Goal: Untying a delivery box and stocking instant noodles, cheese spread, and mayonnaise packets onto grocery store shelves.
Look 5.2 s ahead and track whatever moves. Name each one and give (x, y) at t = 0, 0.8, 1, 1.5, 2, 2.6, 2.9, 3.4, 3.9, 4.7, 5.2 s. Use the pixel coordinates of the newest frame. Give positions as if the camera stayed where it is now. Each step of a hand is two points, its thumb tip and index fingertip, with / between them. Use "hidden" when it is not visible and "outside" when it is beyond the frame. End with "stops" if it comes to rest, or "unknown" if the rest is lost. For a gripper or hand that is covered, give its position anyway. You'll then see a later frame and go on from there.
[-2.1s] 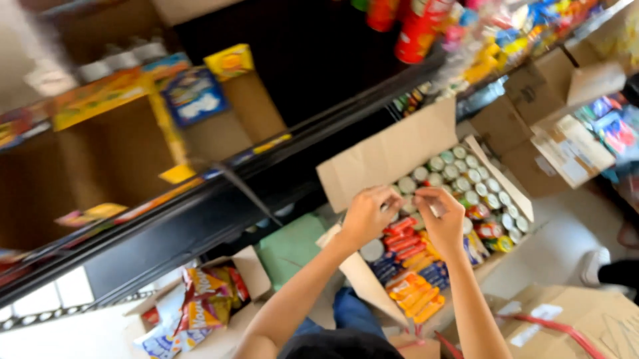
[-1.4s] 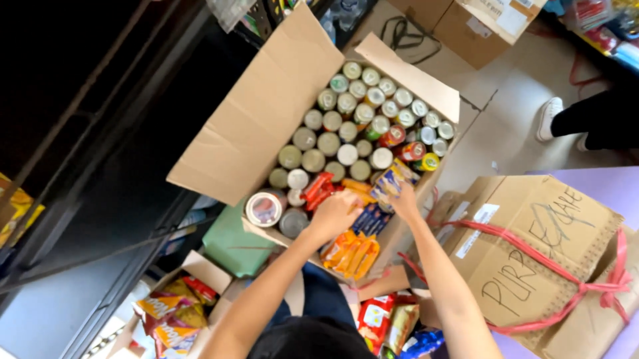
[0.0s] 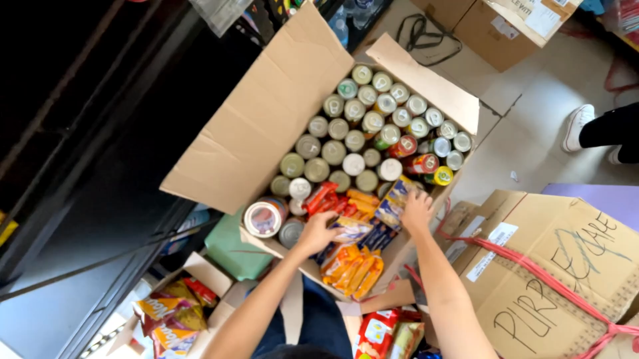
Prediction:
blue and yellow mayonnaise sachet strip: (396, 202) (392, 201) (362, 198) (101, 277) outside outside outside outside hidden outside outside
blue and yellow mayonnaise sachet strip: (349, 229) (342, 240) (324, 246) (137, 265) outside outside outside outside outside outside outside
left hand: (343, 232)/(337, 221) (337, 237)/(328, 229) (309, 240)/(302, 215) (88, 288)/(92, 270) outside outside outside outside outside outside outside
right hand: (394, 215)/(413, 190) (395, 211)/(401, 195) (376, 207)/(378, 186) (117, 288)/(104, 260) outside outside outside unknown

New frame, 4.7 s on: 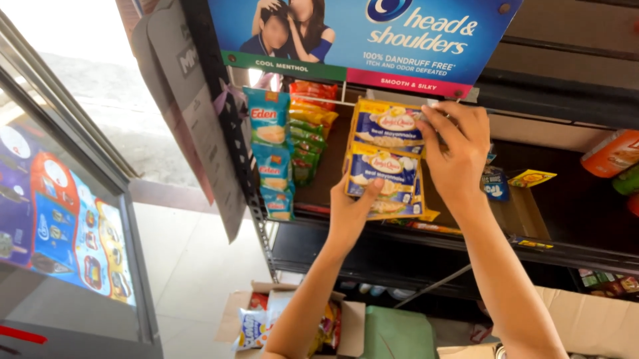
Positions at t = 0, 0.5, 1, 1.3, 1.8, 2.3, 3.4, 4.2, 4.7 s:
blue and yellow mayonnaise sachet strip: (388, 138) (389, 143) (394, 148) (394, 148) (394, 148) (394, 148) (384, 151) (389, 152) (378, 152)
blue and yellow mayonnaise sachet strip: (387, 201) (382, 207) (374, 241) (393, 220) (375, 151) (315, 116) (294, 124) stops
left hand: (381, 180)/(380, 171) (374, 191)/(372, 184) (367, 234)/(361, 201) (377, 227)/(373, 212) (350, 182)/(321, 149) (286, 135)/(262, 110) (322, 165)/(313, 156) (362, 171)/(345, 145) (364, 184)/(342, 159)
right hand: (421, 123)/(427, 111) (420, 142)/(428, 121) (421, 211)/(418, 207) (407, 231)/(409, 212) (405, 186)/(419, 161) (331, 141)/(334, 113) (416, 136)/(418, 138) (410, 159)/(435, 131) (425, 162)/(431, 146)

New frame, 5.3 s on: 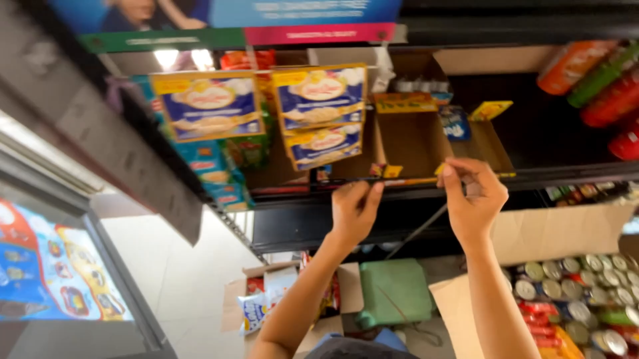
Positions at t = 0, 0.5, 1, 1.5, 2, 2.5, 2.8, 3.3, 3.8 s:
bunch of orange instant noodle packets: hidden outside outside outside outside (554, 352) (577, 337) (603, 302) (632, 198)
left hand: (380, 184)/(364, 202) (478, 229)/(467, 230) (590, 330)/(583, 330) (578, 326)/(577, 317) (561, 346)/(558, 340) (574, 355)/(573, 323) (606, 333)/(591, 293) (595, 277)/(595, 289) (623, 188)/(600, 149)
right hand: (448, 167)/(452, 158) (529, 269)/(529, 266) (585, 344)/(580, 342) outside outside (564, 356)/(559, 347) (615, 345)/(588, 344) outside/(628, 308) (638, 216)/outside

